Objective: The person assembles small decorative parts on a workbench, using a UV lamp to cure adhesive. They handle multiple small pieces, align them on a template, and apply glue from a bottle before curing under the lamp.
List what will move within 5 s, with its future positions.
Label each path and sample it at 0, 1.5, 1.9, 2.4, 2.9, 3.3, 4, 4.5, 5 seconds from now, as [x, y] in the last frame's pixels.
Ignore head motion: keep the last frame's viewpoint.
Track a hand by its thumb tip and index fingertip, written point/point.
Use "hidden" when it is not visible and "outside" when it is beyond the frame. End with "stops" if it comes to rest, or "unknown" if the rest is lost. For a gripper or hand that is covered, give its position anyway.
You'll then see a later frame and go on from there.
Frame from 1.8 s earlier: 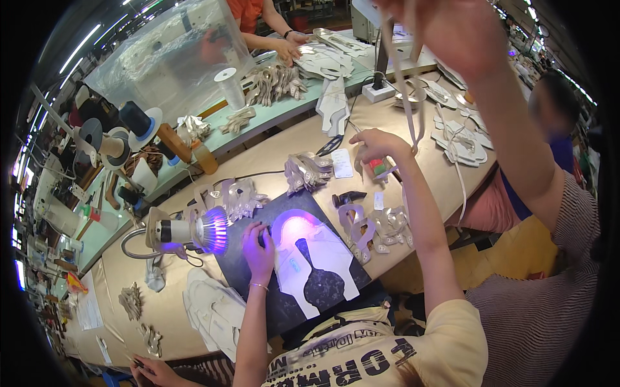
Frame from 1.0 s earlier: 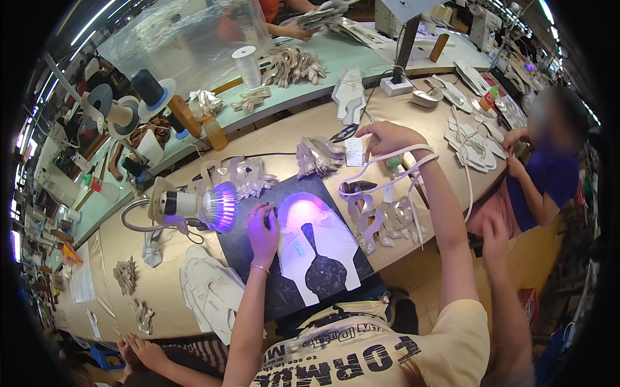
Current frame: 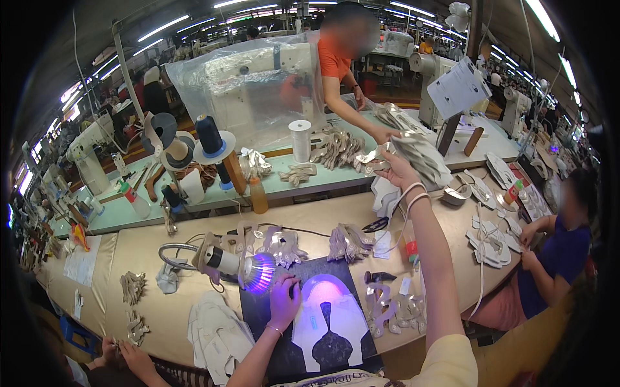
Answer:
long white strap: [412, 198] [404, 196] [400, 190] [386, 186] [388, 184] [391, 184] [410, 181] [478, 226] [477, 353]
small metallic trim piece: [384, 153] [371, 149] [378, 141] [375, 132] [377, 139] [377, 141] [378, 68] hidden hidden
left hand: [298, 286]/[296, 281] [297, 287]/[296, 283] [297, 287]/[295, 282] [297, 286]/[295, 282] [297, 286]/[295, 282] [296, 286]/[295, 282] [297, 283]/[293, 276] [362, 304]/[359, 283] [449, 347]/[447, 356]
right hand: [381, 150]/[377, 151] [376, 140]/[372, 141] [373, 139]/[372, 140] [370, 132]/[370, 131] [375, 135]/[372, 135] [376, 136]/[372, 135] [380, 129]/[386, 129] [417, 134]/[422, 120] [455, 307]/[464, 279]

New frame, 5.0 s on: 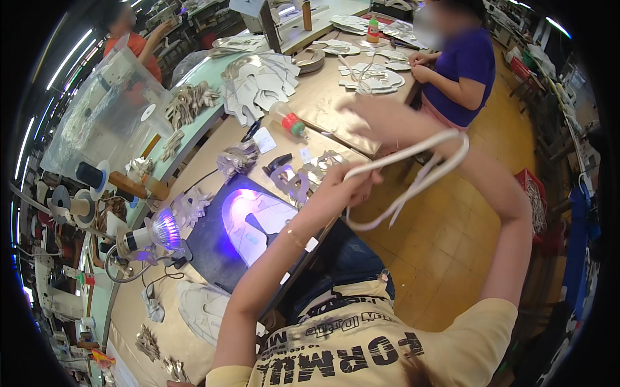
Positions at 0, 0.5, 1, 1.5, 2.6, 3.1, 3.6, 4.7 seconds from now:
long white strap: [412, 160] [376, 223] [391, 265] [382, 272] [371, 294] [365, 295] [368, 277] [365, 259]
left hand: [367, 169]/[377, 180] [344, 225]/[351, 236] [292, 280]/[298, 284] [335, 295]/[317, 281] [328, 206]/[327, 204] [332, 204]/[327, 194] [338, 213]/[336, 211] [365, 201]/[362, 197]
right hand: [349, 135]/[337, 108] [432, 232]/[422, 222] [447, 216]/[445, 219] [390, 183]/[387, 183] [371, 198]/[370, 198] [356, 188]/[354, 186] [349, 209]/[342, 208] [374, 205]/[372, 202]

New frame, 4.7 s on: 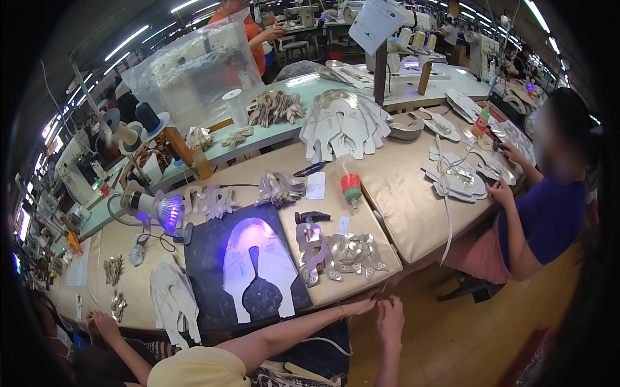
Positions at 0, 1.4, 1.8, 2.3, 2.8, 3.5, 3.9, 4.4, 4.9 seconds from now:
long white strap: [339, 346] [352, 349] [354, 345] [352, 349] [347, 346] stops
left hand: [378, 296]/[379, 289] [382, 291]/[378, 284] [375, 290]/[370, 281] [380, 294]/[386, 285] [380, 288]/[380, 281] stops
right hand: [382, 305]/[383, 302] [386, 295]/[383, 301] [413, 281]/[412, 286] [387, 304]/[388, 304] [389, 288]/[390, 284] [388, 283]/[390, 275] [390, 286]/[391, 280] [391, 282]/[392, 279] [397, 279]/[394, 282]

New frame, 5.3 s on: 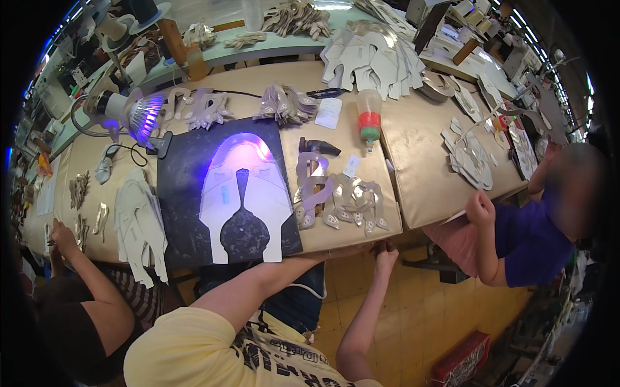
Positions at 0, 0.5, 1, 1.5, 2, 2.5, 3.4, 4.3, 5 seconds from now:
long white strap: [322, 295] [322, 295] [318, 296] [317, 295] [317, 295] [320, 298] [309, 265] stops
left hand: [368, 242]/[369, 227] [373, 244]/[373, 230] [364, 242]/[365, 230] [360, 242]/[360, 229] [360, 244]/[361, 233] [350, 259]/[352, 252] [323, 303]/[335, 287] [183, 188]/[160, 171] [136, 212]/[124, 214]
right hand: [381, 236]/[379, 239] [383, 247]/[389, 246] [366, 244]/[366, 240] [366, 242]/[367, 238] [372, 243]/[373, 239] [372, 237]/[372, 234] [399, 236]/[406, 235] [386, 120]/[412, 119] [159, 226]/[170, 197]

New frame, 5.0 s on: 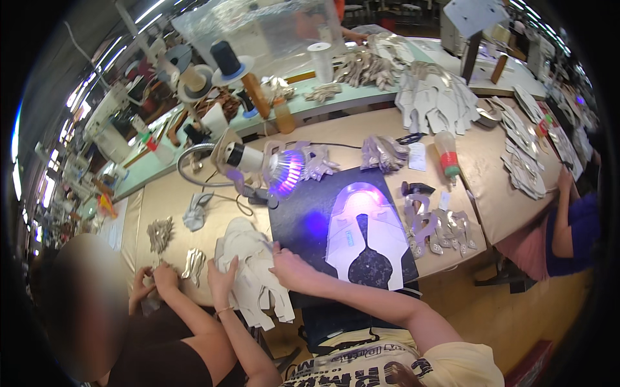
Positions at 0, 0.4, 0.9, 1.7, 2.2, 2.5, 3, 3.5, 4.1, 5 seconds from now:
glue bottle with red and green cap: [448, 156] [448, 156] [448, 156] [445, 153] [448, 157] [462, 170] [386, 183] [380, 186] [367, 194] [382, 206]
left hand: [236, 258]/[218, 259] [235, 260]/[218, 258] [265, 247]/[251, 236] [342, 228]/[328, 221] [343, 231]/[327, 233] [340, 236]/[328, 227] stops
right hand: [270, 270]/[279, 243] [265, 268]/[273, 244] [383, 212]/[387, 197] [434, 151]/[451, 143] [439, 153]/[454, 146] [462, 169]/[465, 150] [363, 193]/[383, 176] [363, 193]/[372, 184] [351, 205]/[356, 193] [361, 219]/[374, 199]

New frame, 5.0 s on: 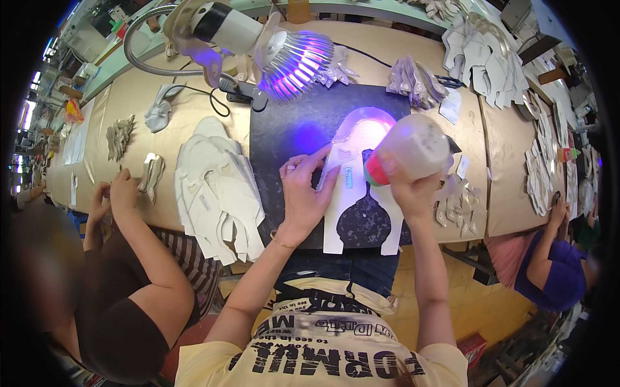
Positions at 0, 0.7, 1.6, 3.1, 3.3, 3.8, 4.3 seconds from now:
glue bottle with red and green cap: [409, 151] [395, 173] [398, 153] [397, 123] [410, 112] stops
right hand: [378, 157]/[400, 136] [370, 176]/[393, 153] [370, 155]/[389, 138] [376, 125]/[387, 112] [382, 116]/[392, 105] [382, 124]/[391, 109] [382, 122]/[393, 108]

